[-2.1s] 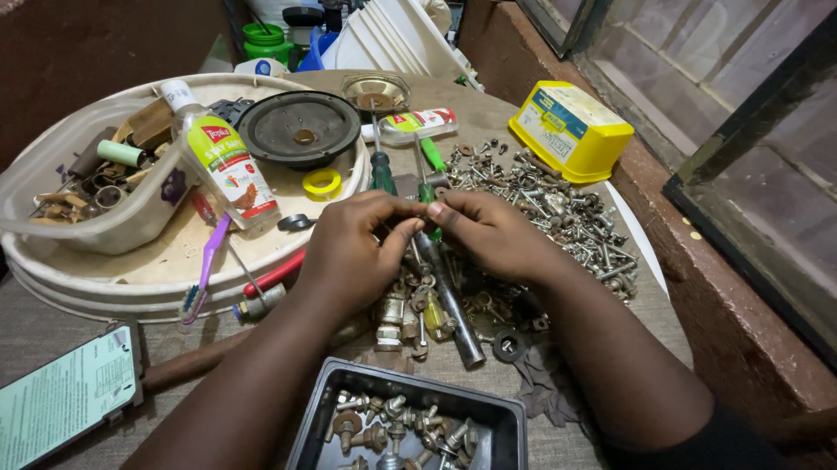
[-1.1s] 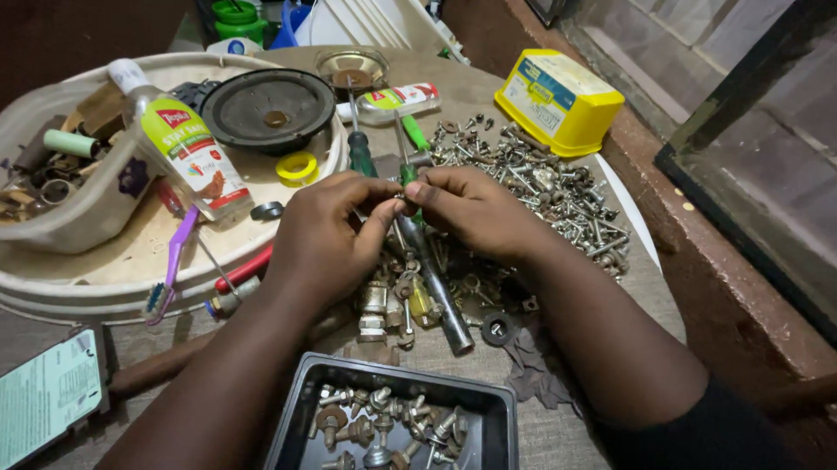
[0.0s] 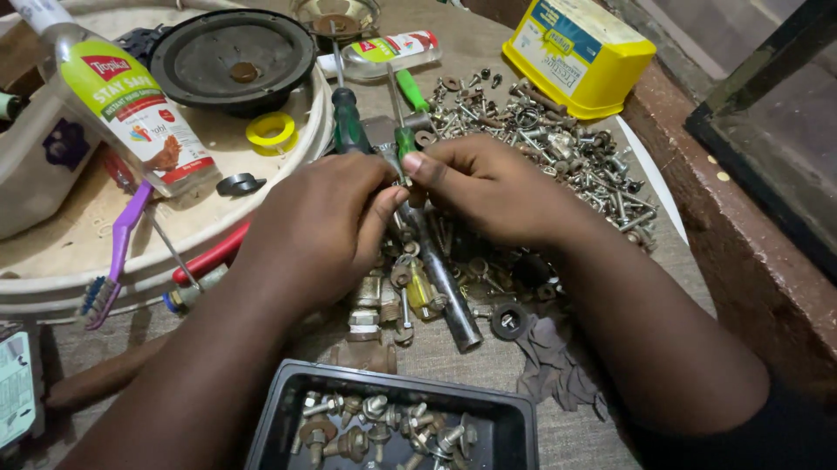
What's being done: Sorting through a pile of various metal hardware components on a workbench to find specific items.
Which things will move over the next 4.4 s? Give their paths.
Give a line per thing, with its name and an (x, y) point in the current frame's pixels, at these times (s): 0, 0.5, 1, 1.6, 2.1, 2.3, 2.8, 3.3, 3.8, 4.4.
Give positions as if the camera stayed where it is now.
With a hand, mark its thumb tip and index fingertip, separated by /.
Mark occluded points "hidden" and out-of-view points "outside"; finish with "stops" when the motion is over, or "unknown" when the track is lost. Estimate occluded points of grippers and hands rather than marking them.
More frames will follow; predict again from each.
right hand: (407, 164)/(408, 206) (403, 166)/(402, 201) (404, 177)/(420, 202) (415, 187)/(417, 196) (407, 177)/(429, 206) (413, 193)/(417, 194) (424, 187)/(412, 162) (406, 171)/(403, 178) (411, 175)/(405, 160) (408, 180)/(402, 179)

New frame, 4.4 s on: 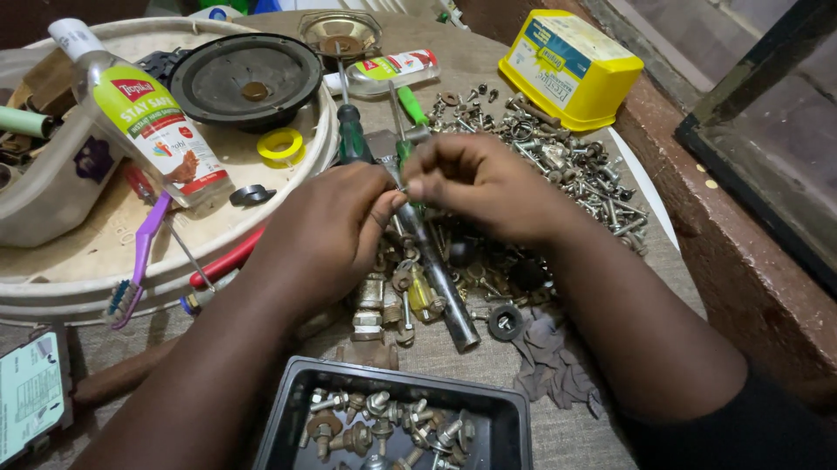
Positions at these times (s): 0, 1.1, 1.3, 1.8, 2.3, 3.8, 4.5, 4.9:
left hand: (401, 201)/(381, 214) (396, 197)/(380, 214) (399, 198)/(383, 212) (396, 198)/(382, 211) (397, 198)/(381, 214) (409, 238)/(411, 220) (418, 252)/(417, 234) (417, 247)/(416, 235)
right hand: (409, 190)/(404, 189) (414, 182)/(399, 149) (410, 176)/(419, 202) (408, 180)/(393, 167) (409, 175)/(396, 172) (449, 160)/(452, 138) (477, 172)/(454, 176) (450, 224)/(433, 197)

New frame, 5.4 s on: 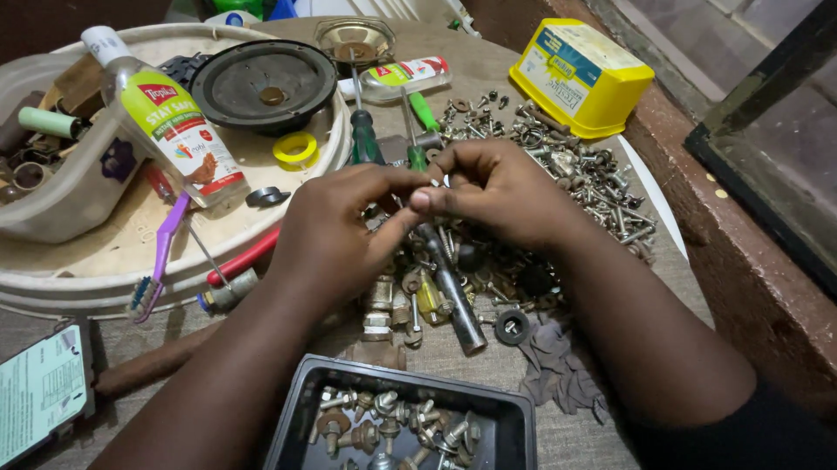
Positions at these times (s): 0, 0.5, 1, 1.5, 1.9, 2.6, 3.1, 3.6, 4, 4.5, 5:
small silver bolt: (421, 198) (424, 198) (421, 190) (420, 202) (420, 206) (420, 199) (444, 236) (452, 248) (450, 254) stops
small metal nut: (434, 184) (432, 189) (428, 186) (425, 196) (423, 200) (424, 195) (450, 233) (456, 247) stops
left hand: (422, 208)/(430, 182) (428, 211)/(426, 187) (423, 199)/(422, 179) (419, 210)/(422, 191) (420, 216)/(420, 196) (420, 206)/(416, 191) (441, 243)/(440, 230) (449, 254)/(451, 239) (454, 267)/(447, 251) (454, 269)/(447, 254) (452, 271)/(450, 248)
right hand: (417, 200)/(425, 194) (430, 186)/(439, 201) (431, 180)/(440, 200) (424, 188)/(442, 203) (423, 191)/(438, 207) (422, 187)/(441, 203) (461, 233)/(461, 248) (468, 252)/(467, 270) (465, 246)/(462, 265) (461, 246)/(453, 262) (464, 242)/(459, 258)

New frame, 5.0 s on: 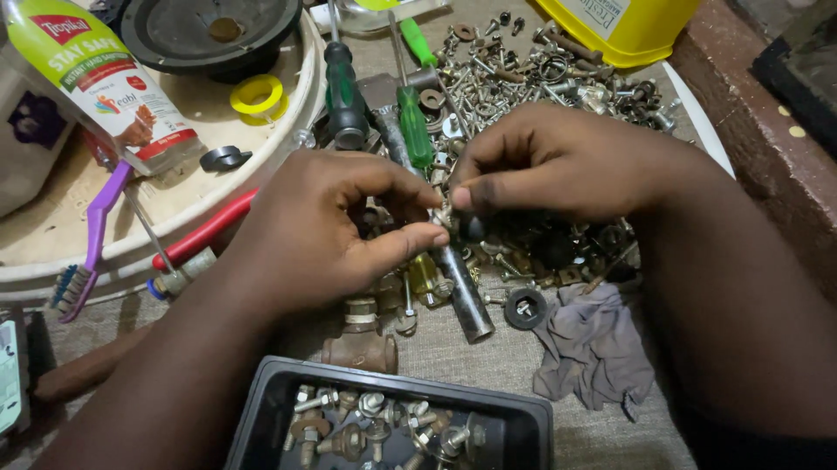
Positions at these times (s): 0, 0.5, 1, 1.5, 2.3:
small silver bolt: (438, 218) (438, 207) (437, 206) (437, 208) (433, 194)
small metal nut: (449, 209) (447, 199) (447, 198) (446, 198) (442, 187)
left hand: (446, 242)/(443, 212) (436, 223)/(436, 200) (441, 222)/(434, 202) (438, 222)/(435, 205) (436, 211)/(432, 188)
right hand: (462, 203)/(458, 222) (456, 194)/(489, 221) (455, 191)/(494, 214) (457, 193)/(478, 218) (456, 183)/(458, 206)

